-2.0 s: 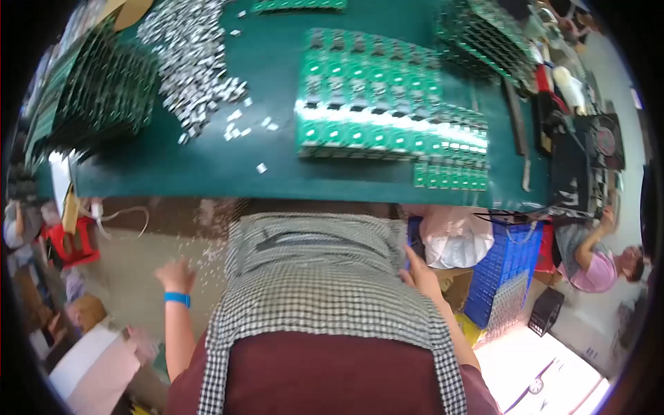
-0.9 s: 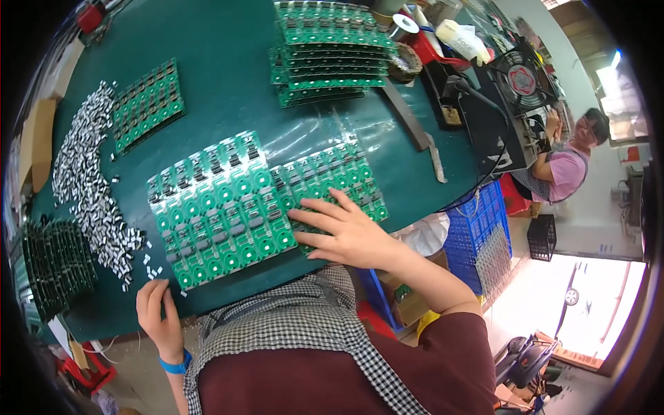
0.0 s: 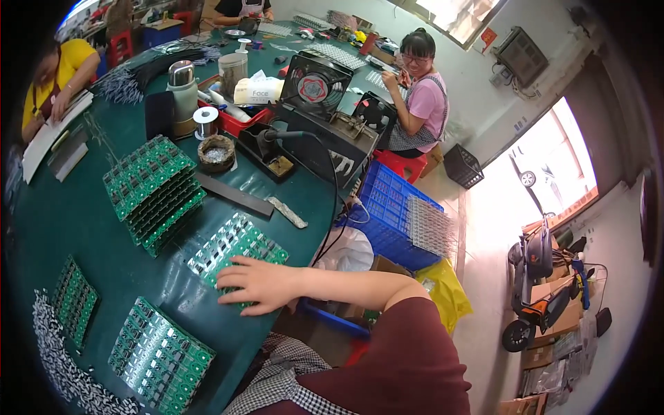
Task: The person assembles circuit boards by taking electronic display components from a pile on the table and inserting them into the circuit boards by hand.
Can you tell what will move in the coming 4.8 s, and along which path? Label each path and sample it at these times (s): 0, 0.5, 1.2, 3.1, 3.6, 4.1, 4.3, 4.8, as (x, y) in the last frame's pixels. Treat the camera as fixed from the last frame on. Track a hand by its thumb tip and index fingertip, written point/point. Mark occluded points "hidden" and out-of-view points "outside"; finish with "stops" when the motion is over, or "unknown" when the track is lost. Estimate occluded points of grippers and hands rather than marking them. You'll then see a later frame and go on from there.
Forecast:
small green circuit board panel: (238, 259) (249, 230) (237, 242) (223, 259) stops
left hand: outside outside/(161, 410) (201, 406)/(155, 390) outside outside outside outside outside
right hand: (245, 315)/(221, 301) (254, 276)/(231, 260) (251, 266)/(232, 258) (237, 391)/(222, 381) (237, 398)/(226, 393) (253, 405)/(223, 390) (254, 409)/(233, 397) (265, 410)/(249, 404)

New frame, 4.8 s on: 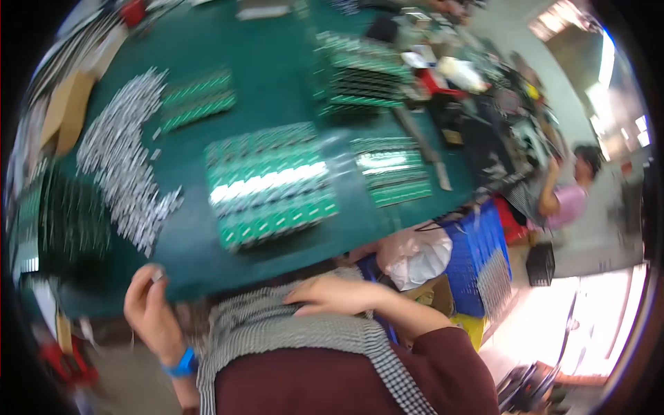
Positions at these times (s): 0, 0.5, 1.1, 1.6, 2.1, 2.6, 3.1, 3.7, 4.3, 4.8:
small white and black display component: (158, 274) (236, 299) (253, 310) (272, 323) (258, 294) (240, 156) (229, 164) (229, 164) (381, 161) (385, 179)
left hand: (157, 280)/(155, 266) (239, 308)/(231, 292) (254, 310)/(243, 307) (264, 320)/(263, 311) (253, 297)/(249, 288) (189, 325)/(185, 320) (165, 235)/(154, 208) (164, 230)/(156, 215) (166, 229)/(157, 215) (156, 222)/(154, 214)
right hand: (299, 316)/(286, 299) (249, 303)/(241, 297) (258, 315)/(253, 299) (278, 324)/(268, 313) (274, 294)/(262, 284) (259, 159)/(251, 148) (249, 167)/(238, 158) (249, 167)/(239, 158) (385, 169)/(386, 155) (388, 187)/(389, 176)

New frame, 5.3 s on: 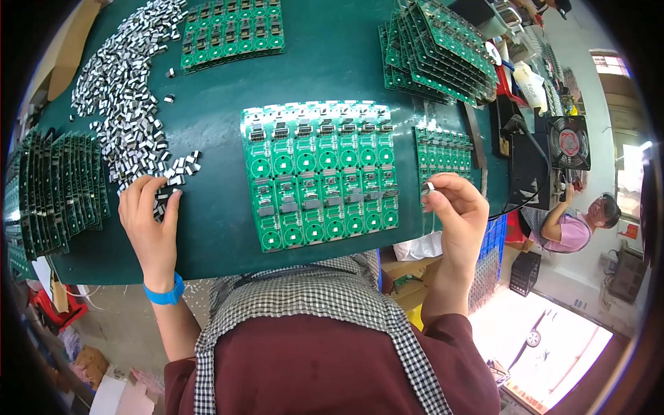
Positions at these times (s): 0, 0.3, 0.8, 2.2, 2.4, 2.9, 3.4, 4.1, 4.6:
small white and black display component: (428, 187) (340, 150) (263, 144) hidden hidden (257, 148) stops
small white and black display component: hidden hidden hidden hidden hidden (252, 250) (274, 271) (279, 280) (301, 207)
left hand: (169, 194)/(160, 183) (183, 200)/(173, 192) (185, 205)/(179, 194) (176, 193)/(169, 185) (155, 212)/(152, 201) (253, 250)/(236, 227) (269, 269)/(259, 265) (274, 274)/(269, 264) (251, 255)/(241, 252)
right hand: (428, 193)/(429, 178) (357, 160)/(351, 141) (286, 150)/(273, 139) (267, 165)/(274, 157) (258, 176)/(263, 166) (268, 258)/(255, 237) (279, 275)/(277, 255) (287, 275)/(275, 270) (305, 202)/(299, 191)

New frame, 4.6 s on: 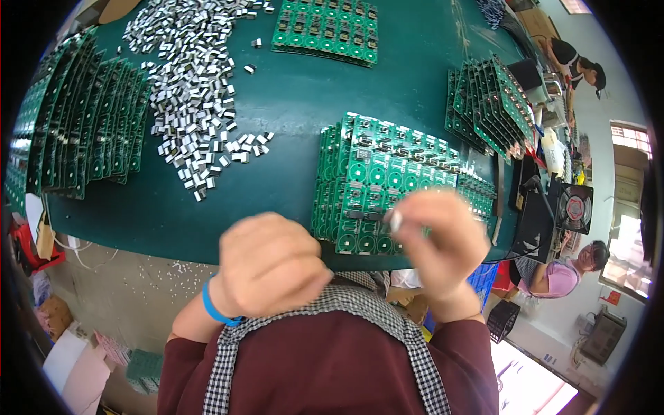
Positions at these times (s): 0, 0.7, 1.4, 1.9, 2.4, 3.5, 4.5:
small white and black display component: (394, 220) (385, 157) stops
small white and black display component: hidden hidden (318, 203) (351, 243) (356, 260) (402, 160) (403, 163)
left hand: (319, 254)/(318, 249) (262, 166)/(258, 149) (307, 214)/(315, 189) (334, 245)/(340, 229) (341, 256)/(342, 251) (270, 165)/(268, 141) (324, 227)/(327, 214)
right hand: (390, 216)/(398, 205) (399, 165)/(396, 153) (386, 196)/(384, 169) (353, 254)/(361, 235) (356, 257)/(363, 246) (415, 173)/(412, 159) (366, 234)/(371, 202)

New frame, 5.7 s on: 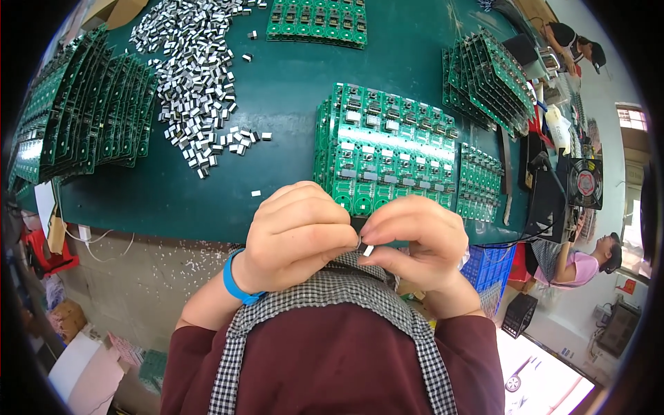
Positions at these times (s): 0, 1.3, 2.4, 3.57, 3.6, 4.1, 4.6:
small white and black display component: (366, 250) (419, 130) (400, 127) hidden hidden hidden hidden
small white and black display component: hidden hidden hidden (354, 262) (348, 270) (336, 275) (307, 265)
left hand: (351, 249)/(353, 236) (273, 263)/(276, 255) (252, 142)/(251, 133) (336, 251)/(349, 243) (335, 256)/(348, 249) (330, 258)/(336, 252) (296, 257)/(300, 258)
right hand: (358, 260)/(367, 236) (424, 140)/(425, 125) (408, 146)/(401, 133) (359, 278)/(376, 268) (355, 282)/(370, 270) (348, 284)/(363, 278) (322, 281)/(323, 268)

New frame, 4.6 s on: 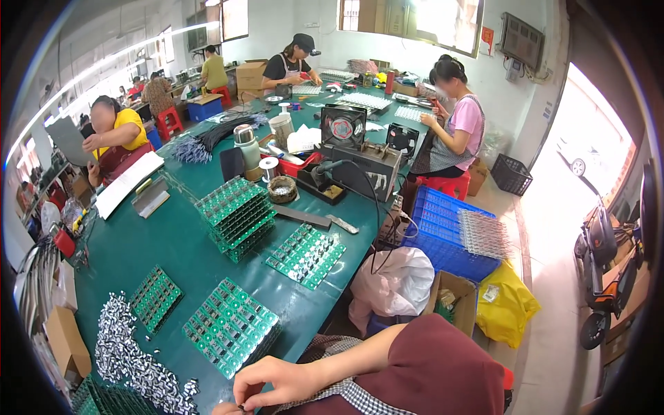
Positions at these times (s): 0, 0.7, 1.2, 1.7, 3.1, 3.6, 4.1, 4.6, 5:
small white and black display component: (242, 408) (256, 408) (263, 399) (273, 378) (273, 404) (255, 410) (256, 406) (230, 302) (229, 304)
left hand: (246, 409)/(238, 408) (258, 414)/outside (263, 412)/(254, 412) (273, 394)/(265, 397) (270, 409)/(255, 397) (249, 407)/(244, 405) outside outside (203, 394)/(187, 382)
right hand: (248, 408)/(242, 402) (250, 406)/(253, 407) (267, 397)/(259, 391) (277, 379)/(270, 373) (273, 406)/(261, 397) (264, 412)/(257, 401) (269, 401)/(257, 397) (238, 299)/(229, 295) (237, 301)/(228, 298)

